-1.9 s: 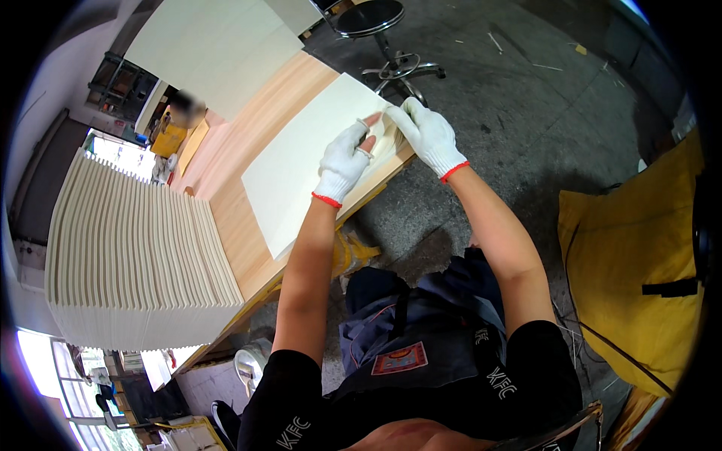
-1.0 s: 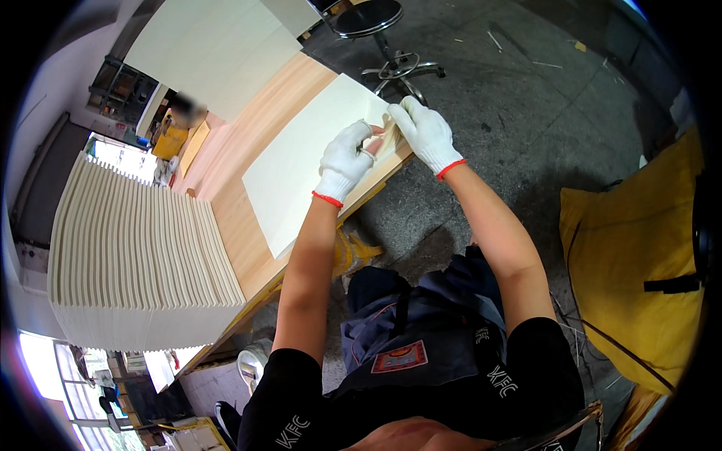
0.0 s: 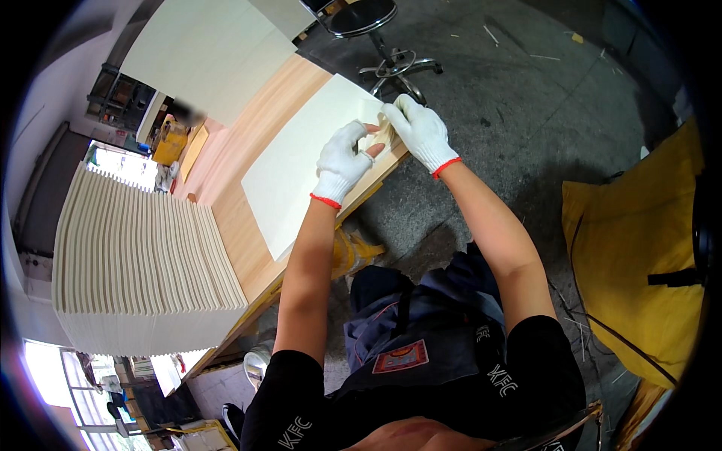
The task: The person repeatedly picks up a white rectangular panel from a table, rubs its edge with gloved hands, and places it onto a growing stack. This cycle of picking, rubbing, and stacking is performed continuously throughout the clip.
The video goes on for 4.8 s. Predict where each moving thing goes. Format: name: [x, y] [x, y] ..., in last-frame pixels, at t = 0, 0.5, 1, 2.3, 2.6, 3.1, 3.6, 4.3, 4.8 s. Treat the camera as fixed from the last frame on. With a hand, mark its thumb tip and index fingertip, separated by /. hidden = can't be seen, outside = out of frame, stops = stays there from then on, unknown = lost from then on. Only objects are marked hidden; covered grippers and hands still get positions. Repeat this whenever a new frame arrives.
bundle of white paper sheets: [310, 160] [309, 160] [310, 159] [309, 159] [310, 159] [312, 158] [171, 200] [147, 194] outside
left hand: [379, 145]/[374, 131] [365, 138]/[373, 127] [377, 146]/[372, 132] [379, 147]/[375, 132] [378, 147]/[373, 131] [344, 171]/[342, 142] [171, 226]/[170, 216] [154, 221]/[155, 219] [142, 212]/[58, 207]
right hand: [386, 108]/[397, 114] [385, 109]/[398, 116] [387, 108]/[398, 116] [388, 110]/[400, 116] [388, 110]/[401, 117] [423, 92]/[430, 100] [276, 258]/[273, 208] [259, 262]/[249, 206] [244, 122]/[248, 48]

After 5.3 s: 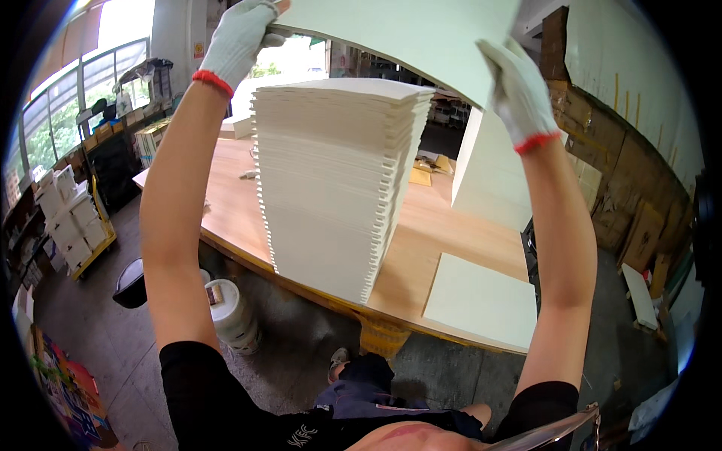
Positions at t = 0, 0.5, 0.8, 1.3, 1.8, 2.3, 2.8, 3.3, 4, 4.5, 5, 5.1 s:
bundle of white paper sheets: [400, 28] [338, 87] [337, 86] [339, 87] [332, 88] [389, 81] stops
left hand: [278, 1]/outside [267, 79]/[264, 87] [269, 87]/[272, 87] [269, 88]/[271, 86] [264, 92]/[267, 87] [239, 253]/[240, 244] [495, 332]/[502, 329] [508, 329]/[512, 327] [508, 333]/[518, 324] [503, 336]/[511, 327] stops
right hand: [481, 39]/[479, 31] [390, 71]/[413, 77] [388, 98]/[397, 95] [389, 99]/[397, 99] [382, 100]/[389, 101] [510, 269]/[516, 258] [523, 338]/[529, 348] [533, 323]/[526, 334] [532, 331]/[528, 335] stops

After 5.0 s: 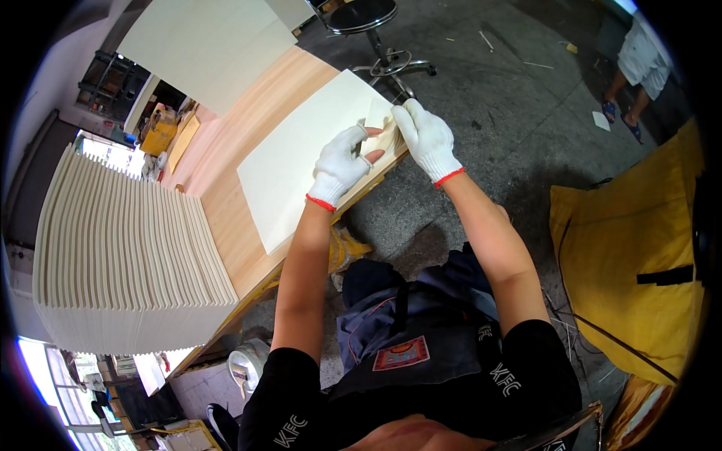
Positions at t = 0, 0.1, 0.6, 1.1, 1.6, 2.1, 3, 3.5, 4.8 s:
left hand: [378, 152]/[375, 133] [380, 153]/[375, 134] [375, 147]/[375, 132] [365, 139]/[371, 127] [379, 152]/[374, 135] [374, 149]/[377, 133] [378, 151]/[375, 136] [373, 147]/[377, 132] [362, 133]/[374, 126]
right hand: [396, 111]/[405, 118] [397, 112]/[405, 118] [396, 111]/[405, 119] [394, 111]/[403, 119] [394, 112]/[403, 118] [393, 112]/[403, 117] [395, 111]/[404, 118] [394, 112]/[404, 120] [408, 109]/[429, 114]

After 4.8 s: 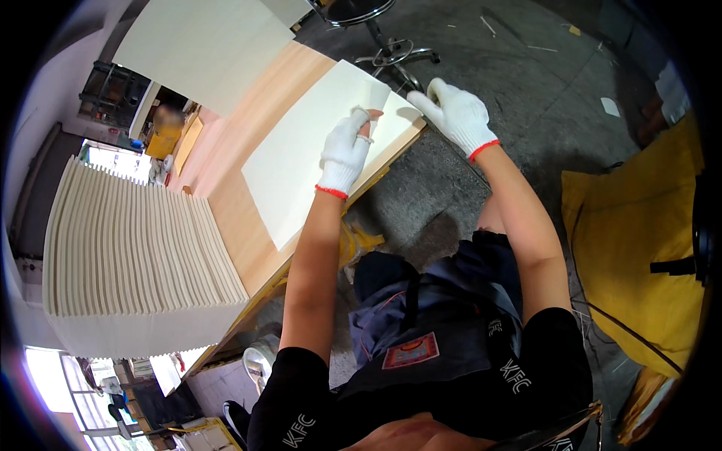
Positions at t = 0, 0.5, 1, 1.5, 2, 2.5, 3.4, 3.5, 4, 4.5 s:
bundle of white paper sheets: [316, 149] [314, 148] [313, 146] [317, 148] [171, 160] [175, 199] [169, 139] [174, 137] [181, 146] [182, 152]
thin batch of white paper sheets: hidden hidden hidden hidden [347, 140] [345, 142] [325, 80] [315, 43] outside [173, 11]
left hand: [365, 125]/[377, 118] [367, 122]/[375, 116] [382, 136]/[375, 117] [365, 148]/[366, 114] [173, 184]/[174, 179] [159, 212]/[159, 205] [167, 176]/[167, 173] [174, 175]/[172, 173] [181, 182]/[183, 180] [180, 185]/[186, 185]
right hand: [410, 98]/[432, 102] [395, 91]/[404, 102] [399, 92]/[405, 105] [421, 88]/[431, 92] [281, 224]/[284, 166] [281, 248]/[278, 189] [335, 72]/[313, 69] [300, 3]/[294, 1] unknown

